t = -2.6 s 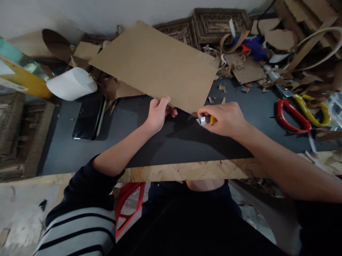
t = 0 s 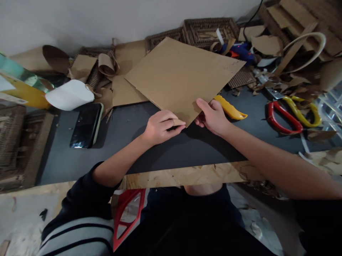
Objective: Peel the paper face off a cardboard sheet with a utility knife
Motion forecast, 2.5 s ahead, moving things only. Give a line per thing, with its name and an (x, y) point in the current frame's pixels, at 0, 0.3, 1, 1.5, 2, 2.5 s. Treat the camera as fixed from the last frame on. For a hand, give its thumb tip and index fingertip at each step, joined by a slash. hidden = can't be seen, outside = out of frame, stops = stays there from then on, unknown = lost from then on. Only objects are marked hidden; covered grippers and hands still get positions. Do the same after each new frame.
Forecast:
large brown cardboard sheet: (183, 77) (180, 76) (180, 70) (177, 75) stops
yellow utility knife: (229, 108) (229, 108) (247, 92) (203, 120) (205, 123) (204, 123)
left hand: (185, 125)/(184, 125) (179, 117)/(184, 113) (172, 110)/(180, 102) stops
right hand: (194, 96)/(195, 112) (198, 100)/(193, 119) (240, 93)/(241, 81) (193, 125)/(188, 112) (197, 126)/(190, 118) (196, 126)/(189, 117)

